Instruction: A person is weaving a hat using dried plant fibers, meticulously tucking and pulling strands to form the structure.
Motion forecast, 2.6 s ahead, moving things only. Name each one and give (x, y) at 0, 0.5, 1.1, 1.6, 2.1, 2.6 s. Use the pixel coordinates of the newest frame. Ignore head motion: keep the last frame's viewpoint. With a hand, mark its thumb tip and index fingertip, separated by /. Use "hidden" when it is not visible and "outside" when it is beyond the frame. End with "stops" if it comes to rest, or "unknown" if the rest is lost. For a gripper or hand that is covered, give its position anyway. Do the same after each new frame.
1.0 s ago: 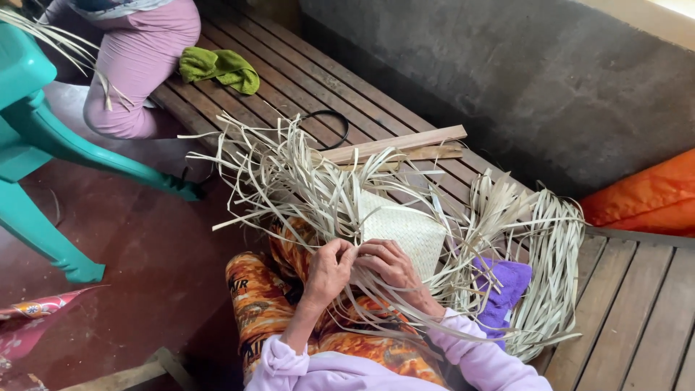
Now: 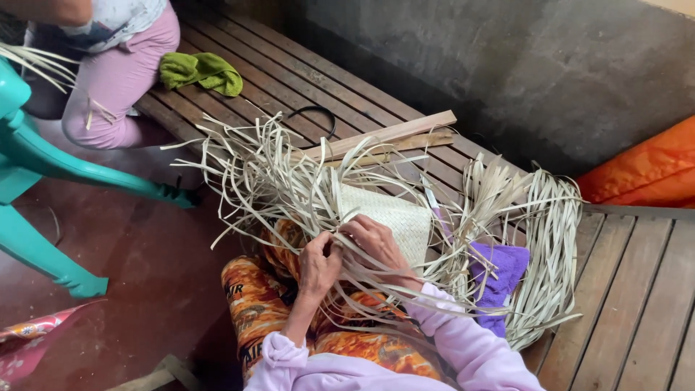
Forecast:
partly woven straw hat: (378, 225) (382, 220) (386, 221) (396, 227) (395, 223) (391, 222)
left hand: (336, 244)/(339, 247) (335, 242)/(342, 243) (345, 240)/(344, 252) (358, 256)/(353, 251) (343, 251)/(338, 263) (343, 247)/(346, 260)
right hand: (337, 248)/(338, 234) (348, 256)/(352, 248) (361, 254)/(375, 259) (359, 231)/(360, 242) (373, 241)/(366, 238) (357, 249)/(356, 247)

